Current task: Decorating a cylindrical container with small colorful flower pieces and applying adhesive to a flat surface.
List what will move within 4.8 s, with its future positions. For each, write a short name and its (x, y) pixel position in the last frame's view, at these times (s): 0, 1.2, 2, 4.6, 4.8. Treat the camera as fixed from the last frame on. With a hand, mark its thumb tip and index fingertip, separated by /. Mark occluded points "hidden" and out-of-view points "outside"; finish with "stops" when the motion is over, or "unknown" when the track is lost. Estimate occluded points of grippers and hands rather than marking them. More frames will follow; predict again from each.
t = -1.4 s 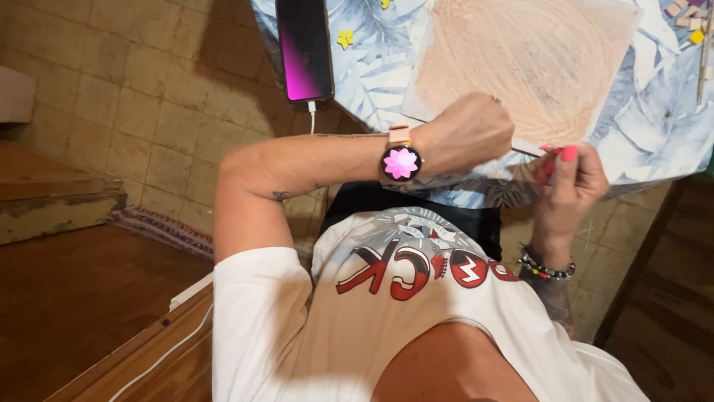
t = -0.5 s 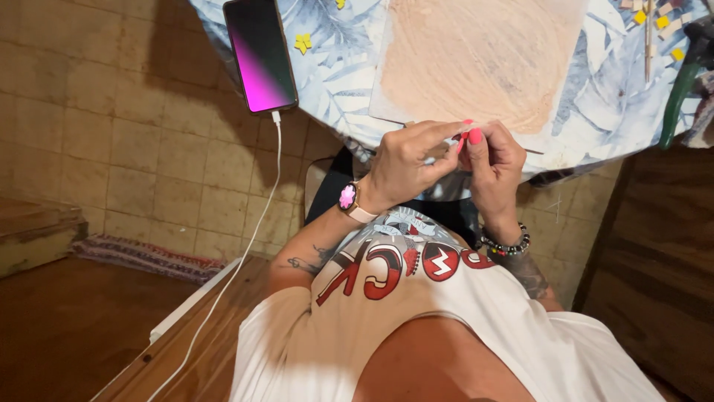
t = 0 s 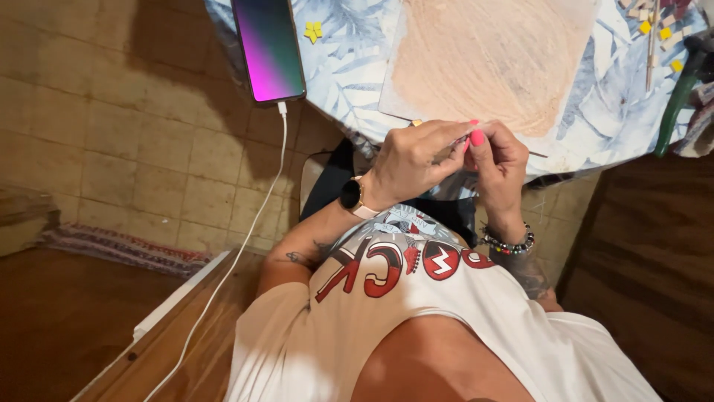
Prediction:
left hand: (466, 143)/(475, 129) (446, 175)/(444, 129) (444, 175)/(442, 130) (451, 171)/(453, 117) (451, 169)/(454, 115)
right hand: (471, 133)/(462, 149) (430, 21)/(425, 22) unknown

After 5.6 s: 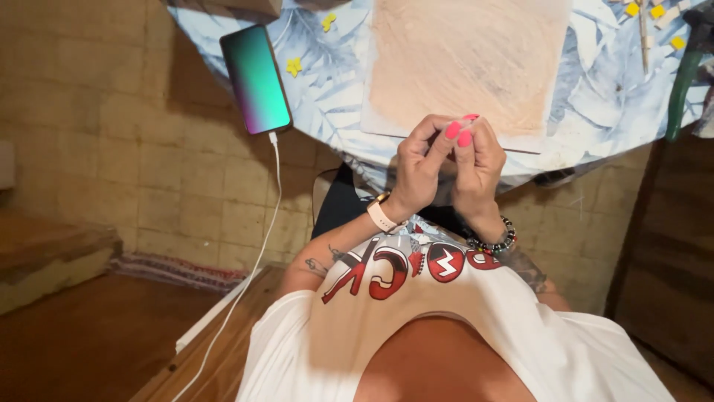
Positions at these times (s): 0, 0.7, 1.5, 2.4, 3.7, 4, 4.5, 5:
left hand: (453, 127)/(463, 129) (454, 145)/(455, 125) (433, 183)/(424, 131) (441, 142)/(437, 143) (432, 185)/(421, 135) stops

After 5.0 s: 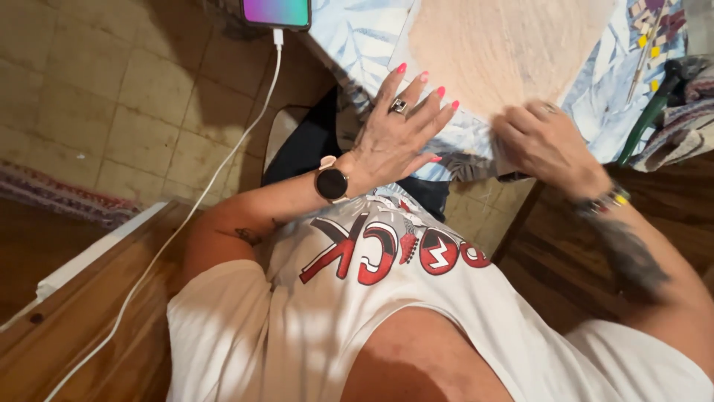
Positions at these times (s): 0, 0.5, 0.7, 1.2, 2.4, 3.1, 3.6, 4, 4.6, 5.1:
small red tile piece: hidden hidden hidden (524, 81) hidden hidden hidden (526, 119) hidden hidden
left hand: (441, 161)/(456, 101) (497, 104)/(496, 89) (510, 83)/(504, 87) (521, 89)/(527, 75) (484, 175)/(516, 129) (498, 168)/(527, 126) (531, 129)/(557, 104) (526, 130)/(554, 100) (474, 114)/(497, 81) (398, 98)/(419, 76)
right hand: (499, 133)/(501, 123) (496, 109)/(482, 124) (514, 94)/(491, 114) (539, 76)/(509, 100) (549, 101)/(550, 117) (556, 116)/(552, 132) (536, 112)/(511, 122) (535, 116)/(507, 126) (488, 94)/(468, 113) (450, 76)/(441, 98)

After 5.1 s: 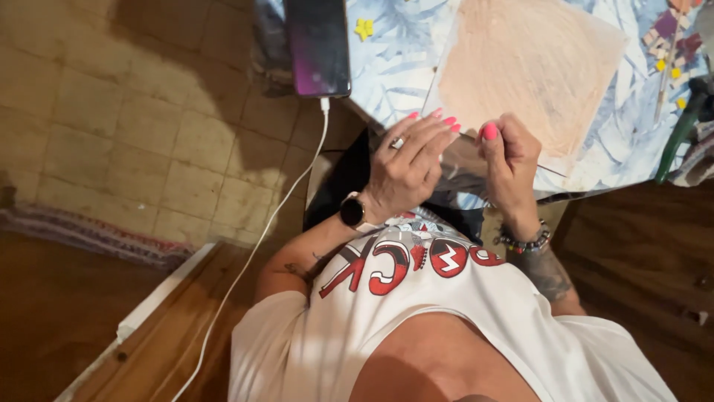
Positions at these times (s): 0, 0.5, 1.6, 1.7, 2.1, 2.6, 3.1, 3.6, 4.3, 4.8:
left hand: (441, 149)/(459, 130) (430, 151)/(440, 129) (468, 146)/(476, 132) (467, 146)/(475, 132) (457, 146)/(462, 129) (447, 159)/(442, 127) (443, 162)/(437, 128) (469, 152)/(466, 118) (500, 134)/(513, 147) (476, 132)/(508, 123)
right hand: (486, 126)/(478, 143) (434, 77)/(447, 91) (480, 132)/(478, 153) (481, 133)/(477, 155) (476, 130)/(474, 151) (448, 101)/(449, 99) (437, 107)/(436, 98) (480, 139)/(482, 136) (501, 142)/(480, 149) (503, 141)/(476, 148)

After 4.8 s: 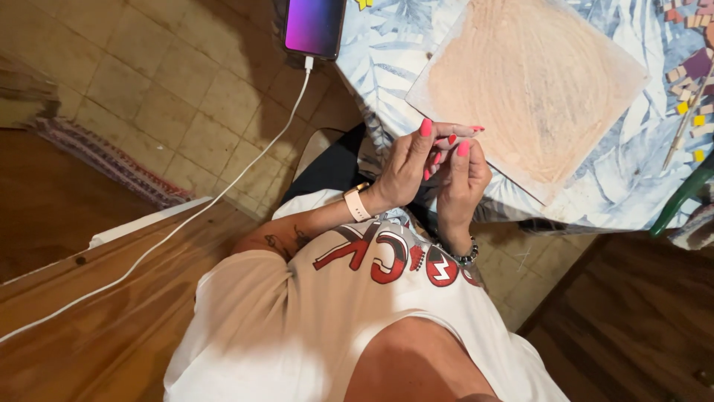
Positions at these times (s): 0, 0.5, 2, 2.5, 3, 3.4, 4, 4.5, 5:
small red tile piece: (452, 140) (443, 141) (414, 15) stops
small pale tile scraper: hidden hidden hidden outside (478, 123) (451, 152) (451, 144) hidden hidden
left hand: (424, 121)/(468, 125) (409, 115)/(451, 126) (425, 59)/(439, 55) (428, 57)/(439, 53) (459, 144)/(468, 108) (446, 159)/(452, 145) (442, 148)/(445, 136) (443, 186)/(453, 142) (441, 195)/(454, 140)
right hand: (465, 146)/(440, 148) (452, 140)/(435, 145) outside outside (471, 129)/(489, 120) (453, 150)/(475, 147) (460, 145)/(439, 153) (498, 157)/(507, 162) (468, 48)/(470, 59)

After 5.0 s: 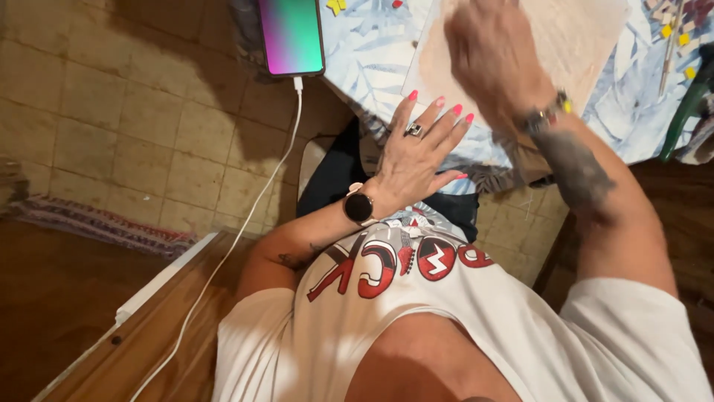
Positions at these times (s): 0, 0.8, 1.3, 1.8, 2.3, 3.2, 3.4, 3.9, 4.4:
left hand: (465, 176)/(467, 119) (467, 175)/(467, 117) (465, 175)/(468, 118) (467, 174)/(469, 119) (487, 154)/(490, 108) (510, 139)/(524, 126) (508, 143)/(519, 130) (482, 180)/(498, 130) (480, 186)/(495, 129)
right hand: (462, 25)/(466, 36) (507, 132)/(515, 117) (488, 98)/(498, 101) (461, 33)/(481, 52) (552, 111)/(555, 118) (524, 126)/(511, 146) (520, 127)/(508, 143) (491, 78)/(495, 86) (528, 142)/(529, 143)

